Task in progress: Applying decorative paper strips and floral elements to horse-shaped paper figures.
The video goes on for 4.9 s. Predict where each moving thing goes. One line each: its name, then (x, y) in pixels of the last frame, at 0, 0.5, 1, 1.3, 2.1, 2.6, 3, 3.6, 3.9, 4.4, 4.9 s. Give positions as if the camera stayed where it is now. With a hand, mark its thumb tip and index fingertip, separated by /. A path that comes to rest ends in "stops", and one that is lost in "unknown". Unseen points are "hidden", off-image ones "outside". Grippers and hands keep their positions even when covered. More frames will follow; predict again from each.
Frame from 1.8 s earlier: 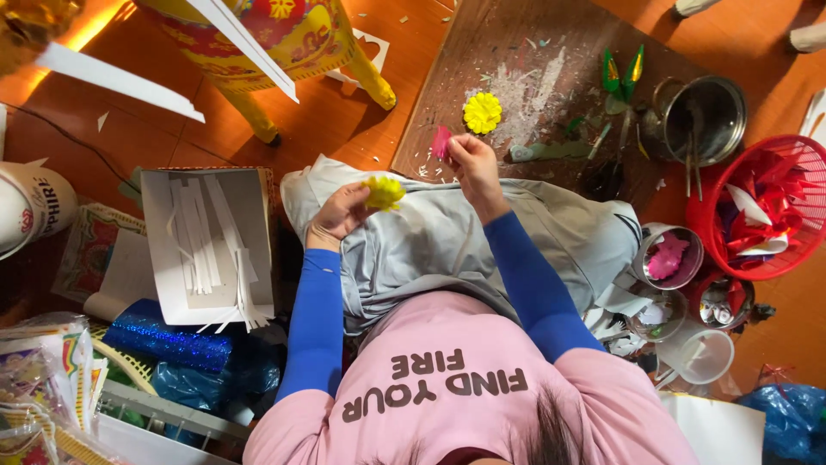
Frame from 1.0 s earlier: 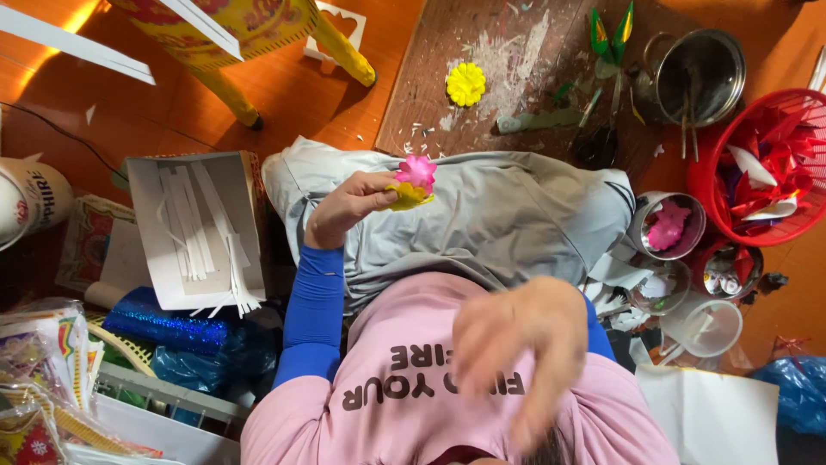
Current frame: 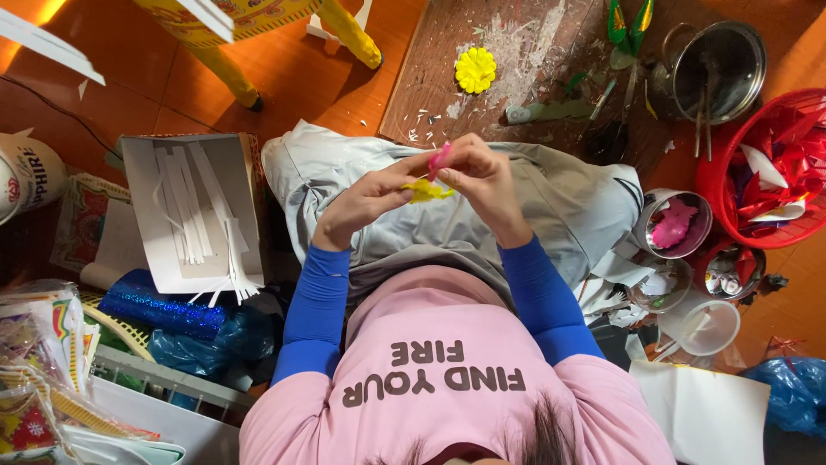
yellow paper flower: (427, 190) (419, 146) (440, 113) (443, 120) (450, 138) (448, 140) (443, 140) (460, 116) (451, 128) (416, 129) (411, 121)
pink paper flower: (440, 160) (478, 128) (486, 131) (450, 149) (448, 136) (447, 138) (446, 141) hidden hidden hidden hidden
wooden glue stick: (707, 124) (707, 124) (707, 124) (707, 124) (707, 124) (707, 124) (707, 124) (707, 124) (707, 124) (709, 101) (684, 94)
left hand: (412, 199)/(435, 189) (410, 150)/(428, 135) (425, 111)/(443, 102) (423, 120)/(442, 115) (443, 143)/(453, 133) (449, 142)/(453, 128) (448, 137)/(452, 131) (425, 136)/(423, 117) (432, 127)/(433, 105) (404, 128)/(408, 116) (400, 121)/(405, 107)
right hand: (438, 173)/(442, 169) (491, 128)/(487, 125) (496, 129)/(506, 116) (460, 156)/(461, 143) (449, 138)/(466, 99) (453, 137)/(472, 99) (479, 119)/(477, 97) (460, 135)/(463, 131) (458, 162)/(462, 140) (682, 124)/(686, 117) (676, 144)/(678, 122)

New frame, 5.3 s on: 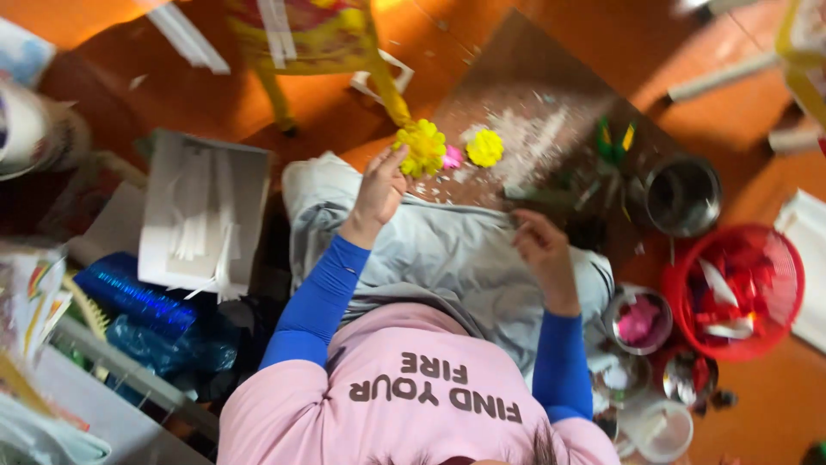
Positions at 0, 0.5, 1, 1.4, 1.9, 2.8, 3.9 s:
yellow paper flower: (419, 147) (394, 138) (404, 151) (410, 168) (415, 150) (365, 129) (316, 123)
wooden glue stick: (497, 213) (427, 197) (629, 212) (657, 213) (701, 285) stops
left hand: (401, 147)/(415, 139) (374, 142)/(387, 131) (388, 148)/(403, 143) (397, 161)/(413, 158) (397, 150)/(417, 144) (340, 125)/(350, 86) (329, 141)/(321, 121)
right hand: (525, 233)/(518, 216) (476, 229)/(469, 214) (623, 219)/(631, 205) (655, 222)/(673, 213) (420, 185)/(407, 163) (386, 178)/(379, 150) (332, 160)/(320, 123)

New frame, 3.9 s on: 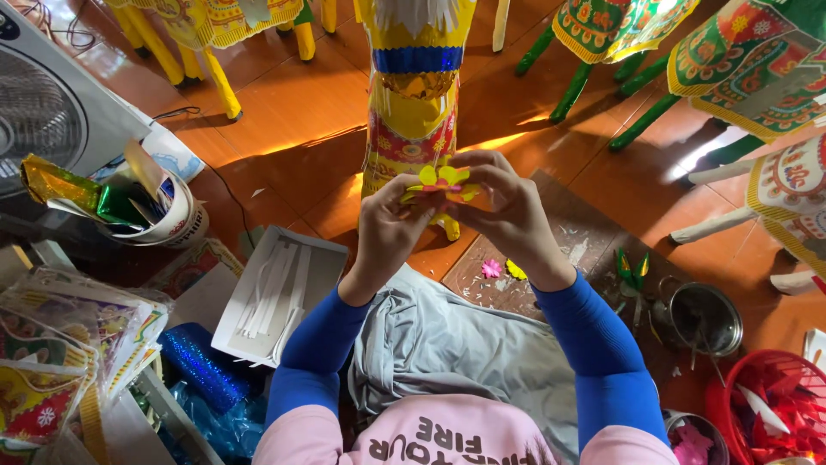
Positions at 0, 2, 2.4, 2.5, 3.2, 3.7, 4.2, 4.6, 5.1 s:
yellow paper flower: (440, 185) hidden hidden hidden hidden hidden hidden hidden outside
pink paper flower: (441, 187) hidden hidden hidden hidden hidden hidden hidden outside
yellow paper horse: (413, 103) (413, 103) (413, 103) (413, 103) (413, 103) (413, 103) (399, 84) (377, 108) (376, 98)

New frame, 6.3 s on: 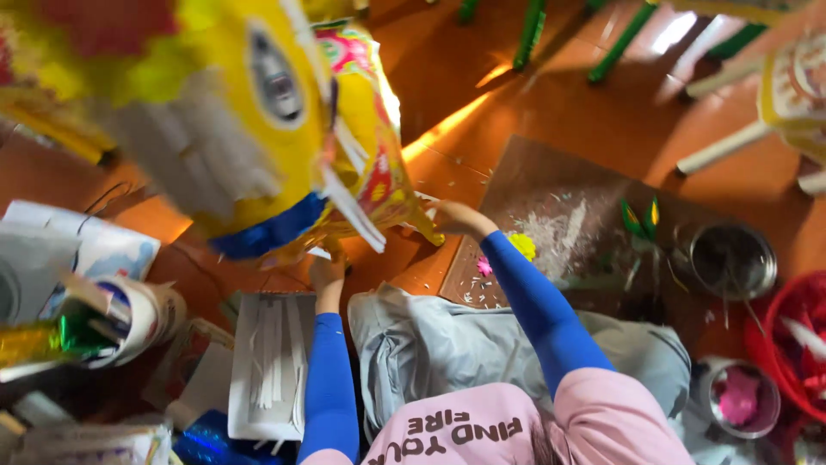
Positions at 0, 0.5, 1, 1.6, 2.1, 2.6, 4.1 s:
yellow paper horse: (297, 155) (282, 111) (484, 74) (567, 51) (550, 62) (590, 64) (590, 64)
yellow paper horse: (39, 126) (39, 126) (39, 126) (39, 126) (39, 126) (39, 126) (119, 157)
left hand: (344, 246)/(329, 244) (344, 234)/(334, 235) (381, 272)/(378, 271) (388, 288)/(386, 285) (388, 286)/(386, 284) (395, 284)/(394, 282) (115, 138)/(103, 146)
right hand: (435, 227)/(420, 209) (423, 235)/(415, 209) (468, 163)/(480, 152) (469, 97)/(482, 96) (451, 101)/(471, 100) (457, 162)/(479, 147) (418, 281)/(416, 260)

